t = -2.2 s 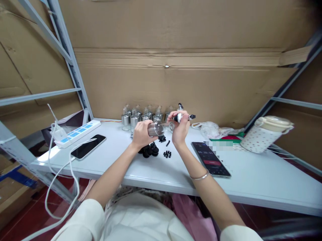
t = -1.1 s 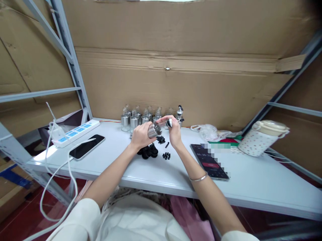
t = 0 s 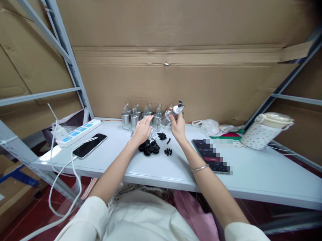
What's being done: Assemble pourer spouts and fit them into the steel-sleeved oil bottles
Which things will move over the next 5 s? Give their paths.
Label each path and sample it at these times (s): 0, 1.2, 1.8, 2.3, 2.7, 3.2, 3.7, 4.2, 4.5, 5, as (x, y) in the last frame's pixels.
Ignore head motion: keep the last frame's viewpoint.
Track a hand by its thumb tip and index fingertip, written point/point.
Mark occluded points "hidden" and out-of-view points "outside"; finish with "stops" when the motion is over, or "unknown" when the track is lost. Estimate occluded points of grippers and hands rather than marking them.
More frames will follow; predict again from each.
assembled silver and black pourer spout: (178, 108) (170, 108) stops
left hand: (151, 127)/(153, 116) (138, 127)/(141, 121) (135, 126)/(138, 122) (136, 125)/(138, 121) (142, 130)/(148, 128) stops
right hand: (170, 114)/(170, 111) (171, 124)/(168, 120) (168, 127)/(166, 124) (175, 126)/(172, 124) (169, 129)/(163, 122) (166, 135)/(159, 136) (164, 135)/(156, 135) (166, 136)/(158, 136) (166, 135)/(158, 133) (166, 135)/(157, 133)

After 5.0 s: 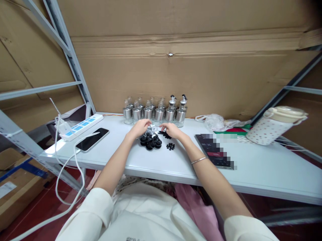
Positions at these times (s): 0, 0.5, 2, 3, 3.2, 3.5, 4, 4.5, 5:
silver spout body: hidden (152, 127) (157, 121) (153, 123) (154, 124) stops
left hand: (146, 125)/(152, 124) (147, 124)/(152, 125) (154, 123)/(154, 123) (150, 120)/(152, 124) (151, 120)/(152, 124) (154, 122)/(154, 126) stops
right hand: (169, 130)/(159, 128) (155, 132)/(157, 132) (159, 121)/(161, 122) (156, 122)/(153, 124) (157, 122)/(155, 124) (157, 123)/(156, 125) (159, 121)/(159, 123) (160, 122)/(160, 125) (171, 141)/(171, 141)

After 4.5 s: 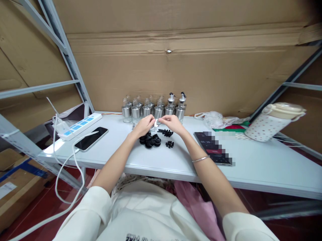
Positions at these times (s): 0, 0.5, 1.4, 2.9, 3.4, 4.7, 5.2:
silver spout body: (156, 123) (155, 123) (157, 125) (157, 124) (157, 123) (162, 130) (162, 123)
round black spout cap: hidden hidden hidden hidden hidden (157, 135) (157, 125)
left hand: (155, 120)/(154, 123) (154, 120)/(153, 124) (157, 123)/(155, 126) (157, 120)/(157, 122) (158, 120)/(157, 122) (151, 115)/(151, 115) (155, 121)/(158, 119)
right hand: (158, 121)/(159, 123) (170, 139)/(170, 139) (161, 123)/(164, 123) (160, 119)/(158, 123) (160, 120)/(158, 121) (159, 138)/(157, 136) (159, 126)/(164, 129)

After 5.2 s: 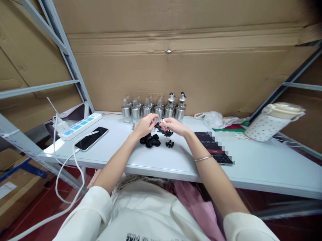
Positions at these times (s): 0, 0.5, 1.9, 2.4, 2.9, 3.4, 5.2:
silver spout body: (163, 123) (168, 124) (165, 122) (166, 120) (165, 114) (165, 115) hidden
round black spout cap: (157, 125) (163, 123) (160, 121) (161, 119) (161, 120) stops
right hand: (159, 126)/(165, 129) (163, 119)/(164, 123) (161, 119)/(160, 122) (163, 113)/(162, 119) (166, 111)/(166, 112) (168, 109)/(168, 113) unknown

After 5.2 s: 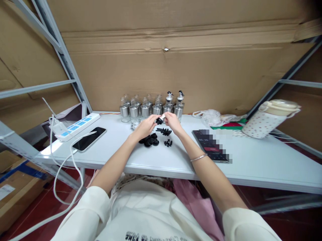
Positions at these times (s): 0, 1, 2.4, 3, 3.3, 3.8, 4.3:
silver spout body: hidden (161, 118) (154, 122) (154, 124) (154, 125) (154, 124) (155, 120)
round black spout cap: (159, 121) (159, 120) (154, 118) (154, 120) (154, 121) (154, 120) (156, 116)
left hand: (156, 124)/(162, 117) (154, 122)/(160, 118) (153, 121)/(151, 124) (153, 122)/(150, 127) (153, 122)/(150, 128) (152, 122)/(149, 127) (155, 119)/(153, 119)

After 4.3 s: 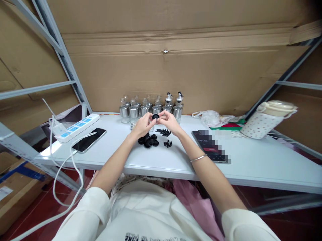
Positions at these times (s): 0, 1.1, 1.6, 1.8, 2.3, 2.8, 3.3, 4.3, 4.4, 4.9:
round black spout cap: (155, 116) hidden hidden hidden hidden hidden hidden hidden hidden (149, 126)
small black spout lever: hidden (160, 129) (158, 123) (156, 122) (157, 121) (157, 120) (156, 118) (155, 116) stops
right hand: (156, 121)/(159, 117) (161, 130)/(160, 131) (159, 125)/(159, 124) (157, 124)/(158, 123) (156, 121)/(157, 118) (157, 121)/(158, 116) (156, 120)/(159, 117) (154, 120)/(154, 116) stops

